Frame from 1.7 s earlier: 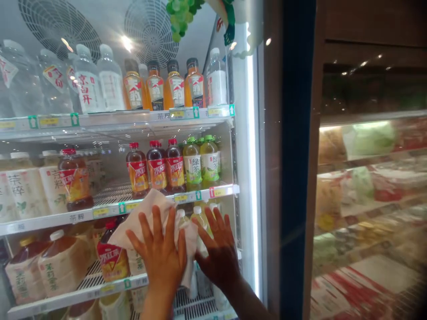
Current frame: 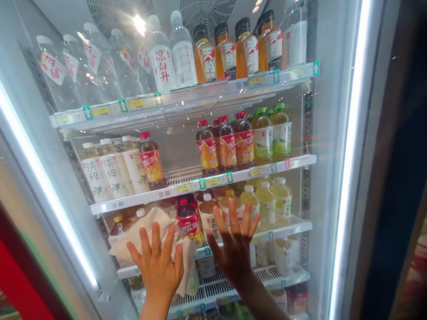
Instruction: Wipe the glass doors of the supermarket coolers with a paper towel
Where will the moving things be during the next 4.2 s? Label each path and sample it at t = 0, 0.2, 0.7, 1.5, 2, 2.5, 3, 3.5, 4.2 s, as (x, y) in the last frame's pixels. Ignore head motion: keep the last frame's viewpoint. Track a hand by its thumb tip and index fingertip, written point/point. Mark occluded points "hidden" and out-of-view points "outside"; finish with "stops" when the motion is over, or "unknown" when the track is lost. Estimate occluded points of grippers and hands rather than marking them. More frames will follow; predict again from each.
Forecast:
white paper towel: (153, 242) (119, 233) (119, 257) (244, 246) (280, 229) (249, 245) (174, 286) (130, 287) (138, 246)
left hand: (176, 236)/(169, 220) (149, 233)/(134, 217) (144, 248)/(126, 236) (253, 239)/(260, 222) (304, 236)/(310, 217) (269, 252)/(274, 235) (193, 275)/(193, 263) (154, 280)/(150, 272) (172, 232)/(160, 213)
right hand: (210, 223)/(215, 204) (191, 225)/(193, 205) (174, 242)/(169, 226) (272, 237)/(261, 222) (320, 227)/(325, 209) (302, 239)/(315, 222) (236, 257)/(250, 240) (185, 282)/(180, 265) (194, 222)/(187, 203)

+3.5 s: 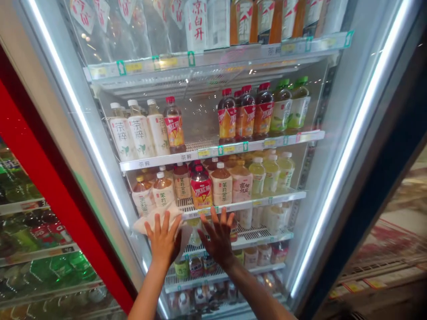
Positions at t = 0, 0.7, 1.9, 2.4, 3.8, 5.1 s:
white paper towel: (161, 227) (177, 189) (296, 110) (222, 94) (117, 151) (263, 162)
left hand: (178, 226)/(179, 215) (200, 183)/(195, 164) (310, 125)/(329, 91) (241, 107)/(250, 69) (148, 151)/(133, 122) (280, 171)/(286, 146)
right hand: (204, 228)/(201, 214) (220, 177)/(218, 158) (340, 104)/(360, 70) (293, 92)/(316, 49) (164, 132)/(151, 100) (293, 168)/(300, 147)

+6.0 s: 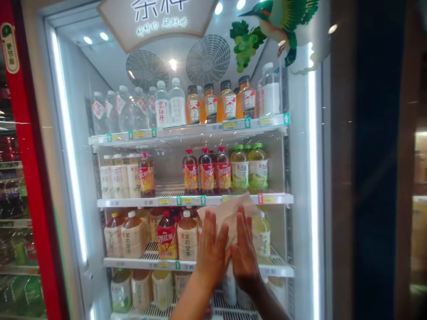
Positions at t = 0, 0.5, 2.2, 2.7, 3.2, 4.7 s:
white paper towel: (228, 224) (168, 217) (208, 188) (283, 187) (239, 233) (161, 205)
left hand: (229, 241)/(224, 227) (131, 222)/(127, 204) unknown
right hand: (234, 241)/(242, 216) (161, 219)/(151, 203) (186, 213)/(191, 188) (251, 206)/(265, 181) (226, 238)/(225, 216) (150, 216)/(149, 201)

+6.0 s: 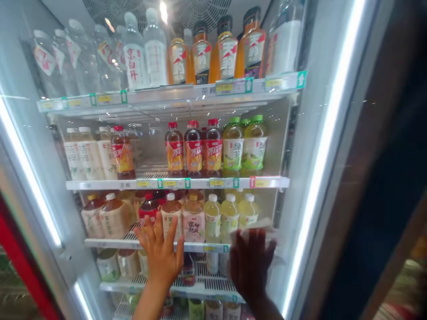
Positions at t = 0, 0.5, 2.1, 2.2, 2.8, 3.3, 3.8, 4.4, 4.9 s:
white paper towel: (255, 240) (176, 249) (181, 227) (201, 243) (288, 237) (228, 241) (139, 193) (68, 170) (90, 132)
left hand: (177, 234)/(175, 217) (136, 244)/(129, 227) unknown
right hand: (237, 236)/(241, 221) (162, 253)/(158, 243) (172, 229)/(166, 214) (192, 239)/(184, 226) (269, 238)/(280, 222) (215, 231)/(213, 213) (119, 203)/(116, 186) (59, 181)/(48, 165) (87, 151)/(73, 135)

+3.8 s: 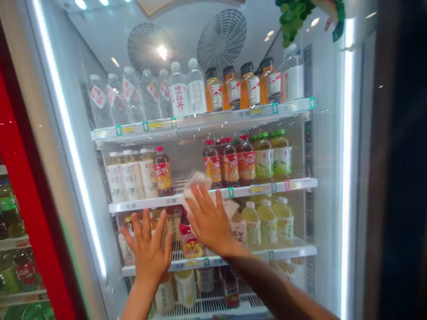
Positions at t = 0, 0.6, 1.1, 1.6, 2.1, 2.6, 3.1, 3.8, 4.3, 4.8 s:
white paper towel: (207, 203) (140, 188) (167, 151) (233, 89) (297, 111) (308, 82) (223, 188) (179, 210) (243, 243) (327, 225)
left hand: (167, 231)/(164, 211) (119, 222)/(105, 205) (138, 192)/(131, 170) (192, 162)/(189, 132) (270, 146)/(281, 112) (250, 151)/(256, 121) (188, 205)/(184, 183) (146, 235)/(134, 215) (197, 238)/(192, 219) (266, 231)/(274, 210)
right hand: (189, 215)/(184, 199) (129, 200)/(120, 185) (160, 168)/(147, 155) (216, 123)/(207, 101) (288, 121)/(282, 95) (280, 115)/(286, 85) (207, 188)/(203, 167) (164, 219)/(164, 201) (227, 238)/(230, 221) (301, 228)/(312, 210)

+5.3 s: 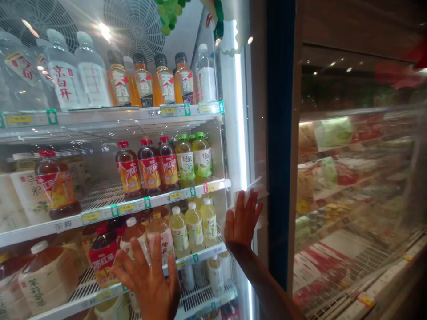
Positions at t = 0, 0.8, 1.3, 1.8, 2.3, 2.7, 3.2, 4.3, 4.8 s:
white paper towel: (247, 206) (117, 248) (41, 271) (86, 286) (164, 254) (198, 229) (150, 166) outside (27, 147)
left hand: (165, 255)/(157, 238) (39, 305)/outside outside (28, 304)/outside (112, 271)/(90, 261) (143, 258)/(135, 240) (100, 224)/(93, 198) outside outside
right hand: (230, 217)/(242, 201) (98, 272)/(91, 250) (14, 304)/(13, 279) (69, 286)/(60, 271) (151, 255)/(145, 240) (184, 236)/(178, 218) (131, 192)/(118, 170) outside (27, 172)/outside

